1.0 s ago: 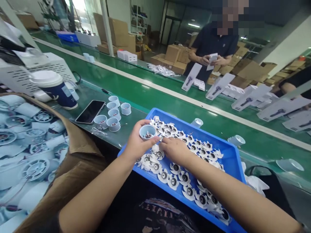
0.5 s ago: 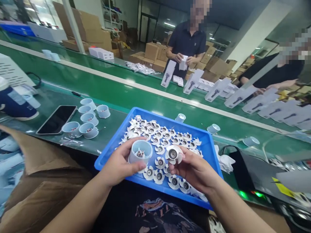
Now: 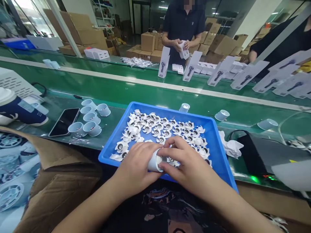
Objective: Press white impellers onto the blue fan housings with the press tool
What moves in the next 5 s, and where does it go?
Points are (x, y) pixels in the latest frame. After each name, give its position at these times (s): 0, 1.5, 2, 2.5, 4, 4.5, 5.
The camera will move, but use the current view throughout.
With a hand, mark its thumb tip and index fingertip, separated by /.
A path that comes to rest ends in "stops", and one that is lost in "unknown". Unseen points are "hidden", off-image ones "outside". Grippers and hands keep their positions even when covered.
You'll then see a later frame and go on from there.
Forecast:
light blue fan housing: (155, 161) (165, 105) stops
light blue fan housing: (104, 110) (104, 110) (104, 93) (191, 154) (224, 180) (163, 148) (106, 129)
white press tool with green cap: (294, 176) hidden hidden hidden outside (298, 151) (267, 157)

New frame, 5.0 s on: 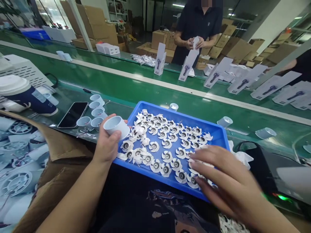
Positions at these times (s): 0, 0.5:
light blue fan housing: (116, 127) (129, 129)
left hand: (123, 131)/(114, 116) (131, 139)/(122, 121)
right hand: (180, 163)/(168, 154) (153, 154)/(151, 154)

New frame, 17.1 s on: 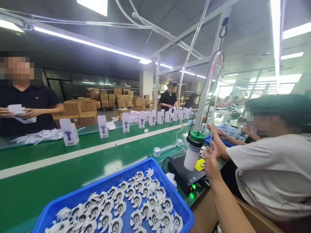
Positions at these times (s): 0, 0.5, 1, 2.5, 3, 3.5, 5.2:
white press tool with green cap: (193, 151) (193, 158) (194, 172) hidden (155, 184) (155, 184) hidden

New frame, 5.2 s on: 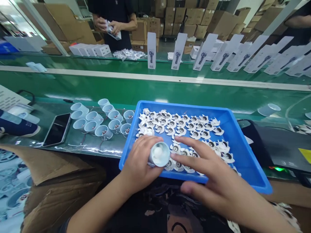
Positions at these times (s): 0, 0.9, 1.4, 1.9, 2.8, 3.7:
light blue fan housing: (159, 155) (181, 100) stops
light blue fan housing: (129, 116) (129, 116) (126, 106) (163, 138) (226, 181) (121, 129)
left hand: (165, 162)/(165, 143) (144, 105)/(145, 99) (132, 109)/(129, 104) (166, 151)/(170, 128) (244, 202)/(242, 176) (122, 126)/(119, 115)

